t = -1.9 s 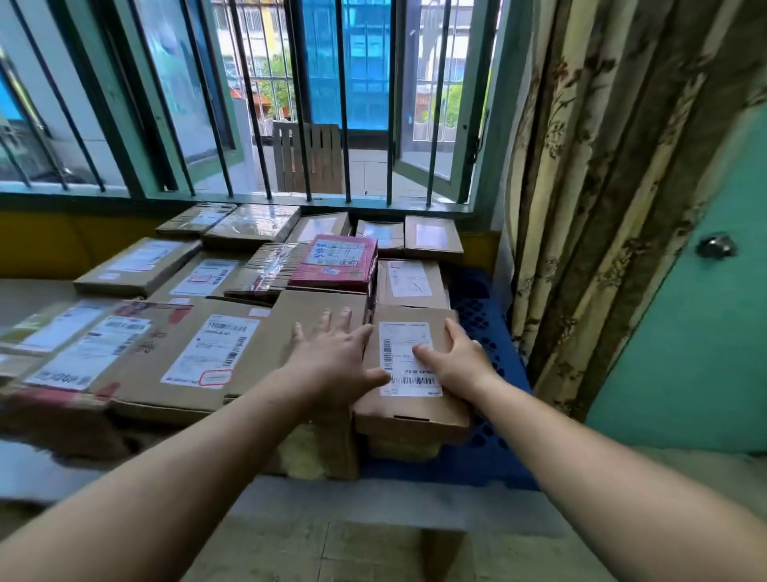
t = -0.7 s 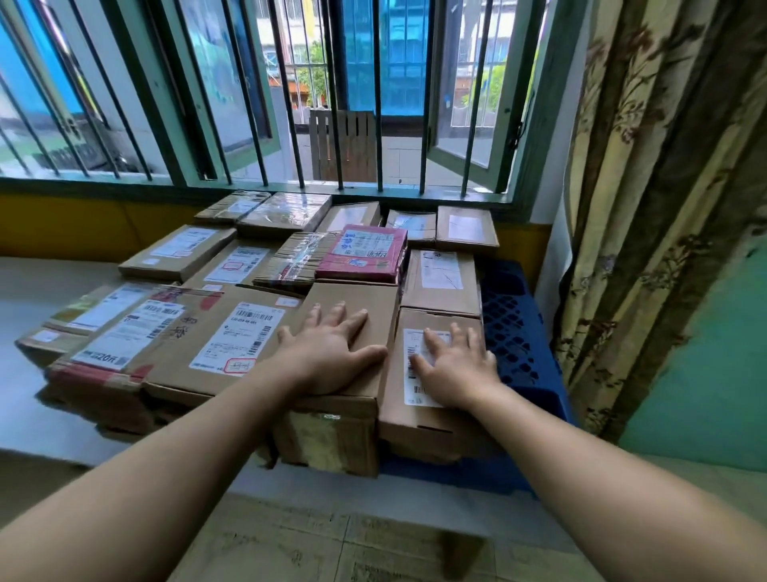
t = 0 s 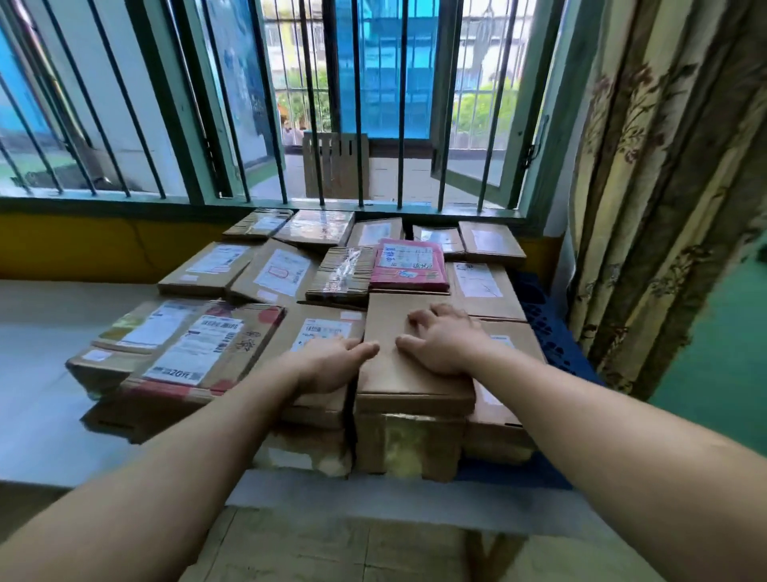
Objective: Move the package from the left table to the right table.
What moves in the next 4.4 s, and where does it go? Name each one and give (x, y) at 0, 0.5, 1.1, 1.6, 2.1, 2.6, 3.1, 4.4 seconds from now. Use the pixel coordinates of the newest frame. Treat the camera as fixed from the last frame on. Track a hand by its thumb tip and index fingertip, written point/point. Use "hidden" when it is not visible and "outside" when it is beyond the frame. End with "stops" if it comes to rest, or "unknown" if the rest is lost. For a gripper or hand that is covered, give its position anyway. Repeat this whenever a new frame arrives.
left hand: (375, 345)/(362, 348) (327, 364)/(319, 332) (255, 343)/(245, 315) (249, 351)/(236, 326) (249, 349)/(235, 321) (173, 341)/(168, 332) (166, 323)/(173, 309) (236, 256)/(237, 239)
right hand: (394, 336)/(410, 310) (359, 331)/(384, 307) (307, 326)/(340, 300) (272, 355)/(301, 333) (269, 337)/(297, 318) (209, 332)/(242, 303) (207, 313)/(245, 292) (275, 243)/(298, 240)

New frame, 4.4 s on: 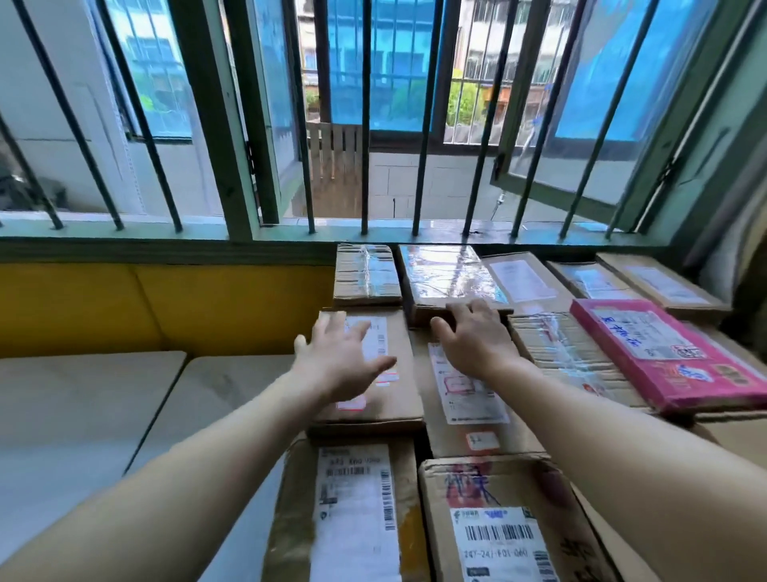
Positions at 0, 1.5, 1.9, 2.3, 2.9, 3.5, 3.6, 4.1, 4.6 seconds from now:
left hand: (393, 350)/(367, 313) (531, 336)/(500, 293) (585, 335)/(544, 304) (598, 306)/(554, 291) (618, 297)/(566, 313) (675, 307)/(614, 289) (678, 309)/(610, 295) (669, 307)/(616, 304) (725, 355)/(662, 315)
right hand: (435, 319)/(449, 306) (569, 293)/(575, 289) (596, 303)/(593, 302) (594, 286)/(594, 283) (600, 277)/(589, 287) (669, 275)/(651, 285) (664, 282)/(651, 286) (653, 288)/(642, 275) (689, 352)/(671, 328)

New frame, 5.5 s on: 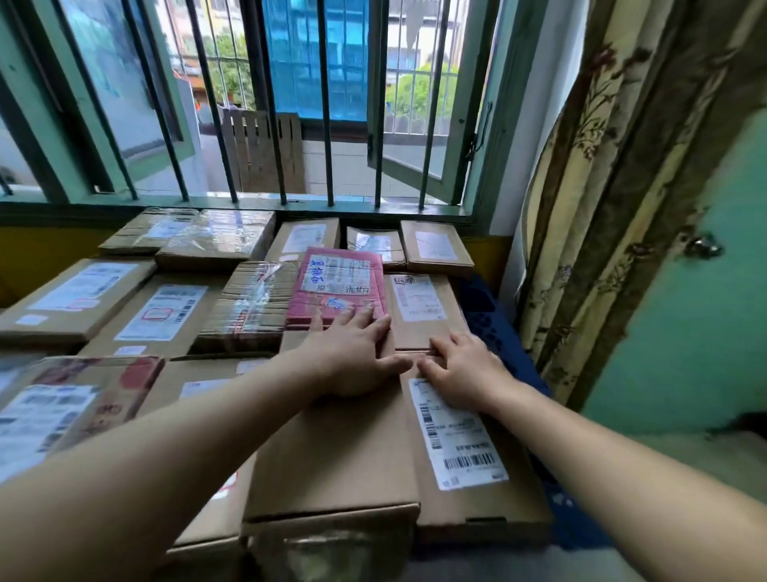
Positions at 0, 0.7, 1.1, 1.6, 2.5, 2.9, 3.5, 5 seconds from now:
left hand: (411, 357)/(389, 308) (402, 360)/(372, 318) (406, 339)/(381, 295) (396, 289)/(376, 260) (390, 256)/(367, 246) (397, 253)/(373, 264) (391, 258)/(372, 256) (391, 296)/(369, 269)
right hand: (418, 356)/(430, 334) (448, 369)/(468, 340) (425, 336)/(448, 312) (430, 309)/(453, 291) (434, 245)/(446, 247) (424, 245)/(437, 240) (416, 248)/(429, 239) (447, 283)/(465, 280)

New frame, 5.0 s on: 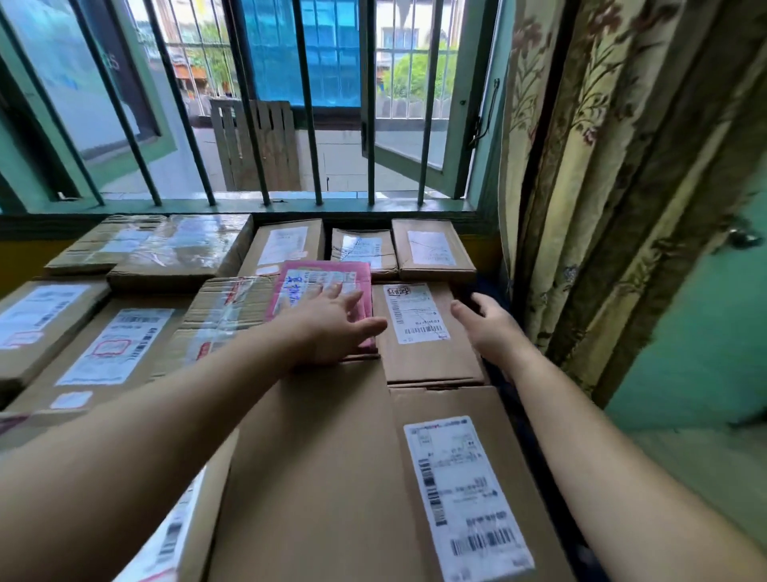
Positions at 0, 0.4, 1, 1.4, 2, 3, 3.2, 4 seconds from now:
left hand: (385, 320)/(358, 283) (383, 386)/(354, 330) outside/(372, 489) outside/(178, 531) outside outside outside outside
right hand: (451, 299)/(472, 291) (434, 352)/(457, 330) outside/(449, 475) outside/(282, 561) outside outside outside outside

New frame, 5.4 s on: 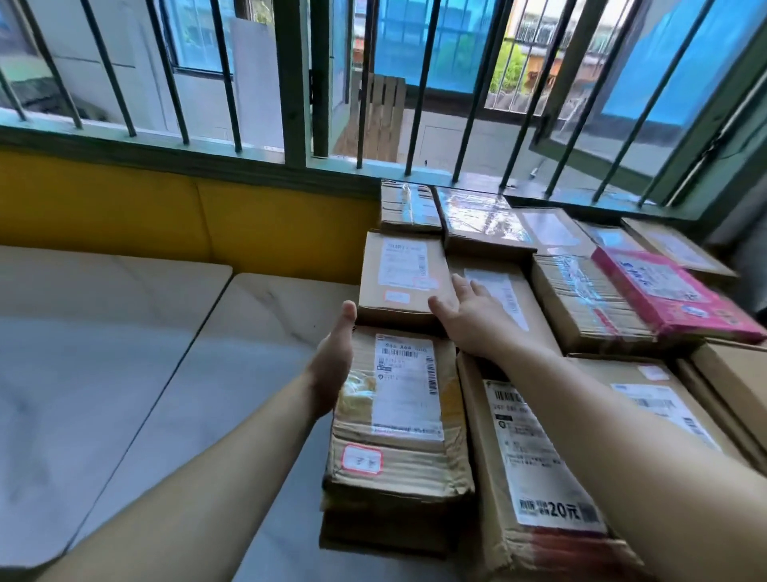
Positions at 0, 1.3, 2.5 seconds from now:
left hand: (355, 303)/(389, 320) (386, 218)/(393, 231) (406, 198)/(405, 203)
right hand: (430, 296)/(454, 272) (437, 244)/(464, 224) (412, 277)/(427, 247)

